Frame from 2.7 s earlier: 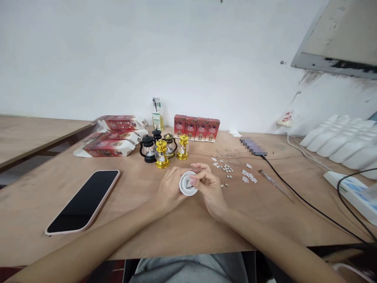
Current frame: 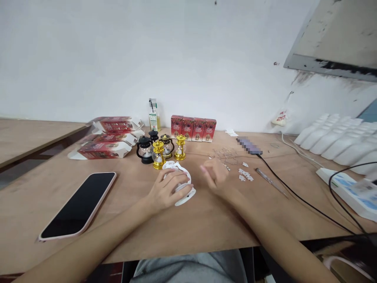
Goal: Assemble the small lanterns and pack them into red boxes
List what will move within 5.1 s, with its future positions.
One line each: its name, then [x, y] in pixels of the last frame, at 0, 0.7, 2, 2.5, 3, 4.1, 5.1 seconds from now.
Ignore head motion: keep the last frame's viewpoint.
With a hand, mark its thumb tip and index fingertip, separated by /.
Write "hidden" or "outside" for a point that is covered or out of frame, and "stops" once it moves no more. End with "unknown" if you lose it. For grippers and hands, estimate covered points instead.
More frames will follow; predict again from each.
left hand: [185, 186]/[193, 188] [183, 183]/[192, 184] [185, 185]/[192, 184] [185, 184]/[191, 184] [185, 185]/[191, 185] [184, 185]/[192, 184] [184, 177]/[181, 171]
right hand: [202, 171]/[199, 172] [217, 167]/[212, 161] [217, 170]/[210, 168] [217, 168]/[210, 166] [219, 163]/[215, 161] [213, 165]/[213, 167] [193, 186]/[185, 191]

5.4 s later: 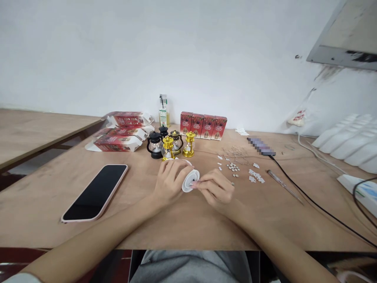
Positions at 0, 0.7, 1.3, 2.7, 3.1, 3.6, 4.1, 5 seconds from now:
small white lantern: [187, 178] [180, 175] [182, 178] hidden [184, 169] [186, 168] [188, 169] [190, 172]
left hand: [191, 174]/[193, 169] [191, 174]/[194, 173] [195, 179]/[197, 177] unknown
right hand: [198, 183]/[193, 189] [198, 183]/[198, 191] [193, 192]/[204, 194] [243, 155]/[246, 159] [216, 169]/[219, 174] [201, 201]/[204, 180] [204, 179]/[207, 163] [200, 186]/[201, 162]

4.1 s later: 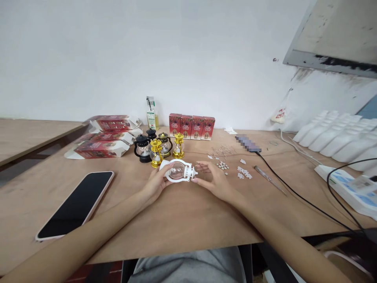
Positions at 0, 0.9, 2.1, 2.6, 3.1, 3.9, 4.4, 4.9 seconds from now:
small white lantern: [178, 171] [180, 174] [179, 173] [180, 172] [185, 169] [200, 170] [204, 163] [205, 161]
red cardboard lantern box: [99, 147] [99, 147] [99, 147] [99, 147] [99, 147] [99, 147] [101, 147] [113, 152]
left hand: [174, 164]/[178, 163] [176, 167]/[179, 166] [175, 165]/[177, 164] [176, 164]/[178, 162] [185, 172]/[175, 167] [188, 183]/[189, 166] [109, 158]/[105, 143] unknown
right hand: [194, 180]/[196, 164] [190, 188]/[190, 164] [193, 184]/[193, 166] [193, 185]/[194, 168] [202, 174]/[203, 162] [195, 174]/[203, 154] [204, 167]/[211, 151] [198, 181]/[192, 174]

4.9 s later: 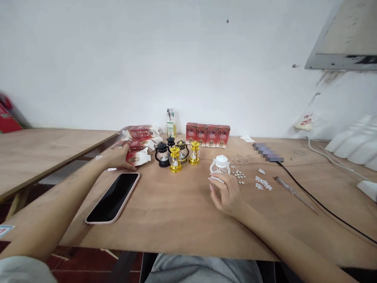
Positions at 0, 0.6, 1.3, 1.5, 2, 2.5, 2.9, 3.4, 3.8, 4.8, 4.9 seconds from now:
red cardboard lantern box: [142, 156] [169, 167] [187, 184] [187, 182] [184, 179] [184, 182] [183, 184] [186, 188] stops
right hand: [213, 187]/[208, 179] [195, 195]/[202, 174] [210, 191]/[202, 198] [209, 195]/[203, 196] [210, 193]/[208, 193] [211, 186]/[211, 180] [207, 194]/[203, 189] [202, 202]/[202, 181] [203, 201]/[198, 183] [200, 196]/[197, 182] [201, 195]/[197, 181]

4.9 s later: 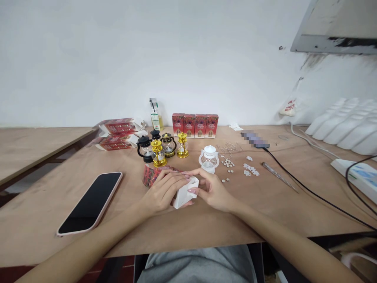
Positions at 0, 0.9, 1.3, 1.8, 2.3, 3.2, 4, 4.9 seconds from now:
small white lantern: [209, 160] [209, 160] [209, 160] [212, 155] [180, 160] [190, 168] hidden hidden
red cardboard lantern box: [170, 185] [180, 179] [180, 175] [190, 175] [190, 176] [191, 179] [191, 180] [239, 120]
left hand: [191, 201]/[191, 181] [177, 198]/[161, 165] [183, 179]/[165, 162] [191, 189]/[171, 165] unknown
right hand: [188, 190]/[184, 176] [183, 204]/[177, 191] [198, 175]/[193, 163] [209, 157]/[217, 136] [186, 145]/[188, 122] [193, 163]/[188, 160] [192, 164]/[181, 161] [236, 127]/[243, 109]

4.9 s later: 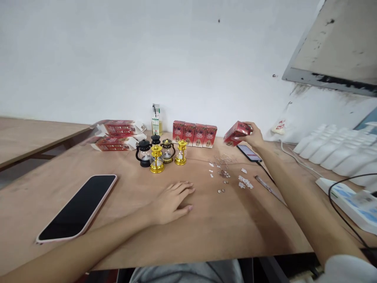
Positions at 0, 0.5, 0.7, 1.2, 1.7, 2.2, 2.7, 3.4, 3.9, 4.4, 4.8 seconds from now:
red cardboard lantern box: [237, 134] [221, 137] [217, 137] [221, 137] stops
small gold lantern: [181, 153] [181, 153] [181, 153] [183, 155] [182, 182] [175, 188] stops
left hand: [191, 208]/[197, 192] [191, 208]/[196, 193] [191, 208]/[197, 193] [189, 208]/[195, 192] [180, 173]/[191, 180] [181, 178]/[178, 174] [182, 179]/[177, 174] [182, 180]/[178, 177] stops
right hand: [234, 140]/[241, 125] [220, 137]/[224, 124] [211, 135]/[213, 124] [180, 154]/[177, 147] [183, 206]/[179, 207] [223, 198]/[228, 176] [213, 183]/[218, 169] [217, 178]/[215, 175] [218, 178]/[219, 174] [216, 178]/[214, 170] [217, 182]/[211, 173]

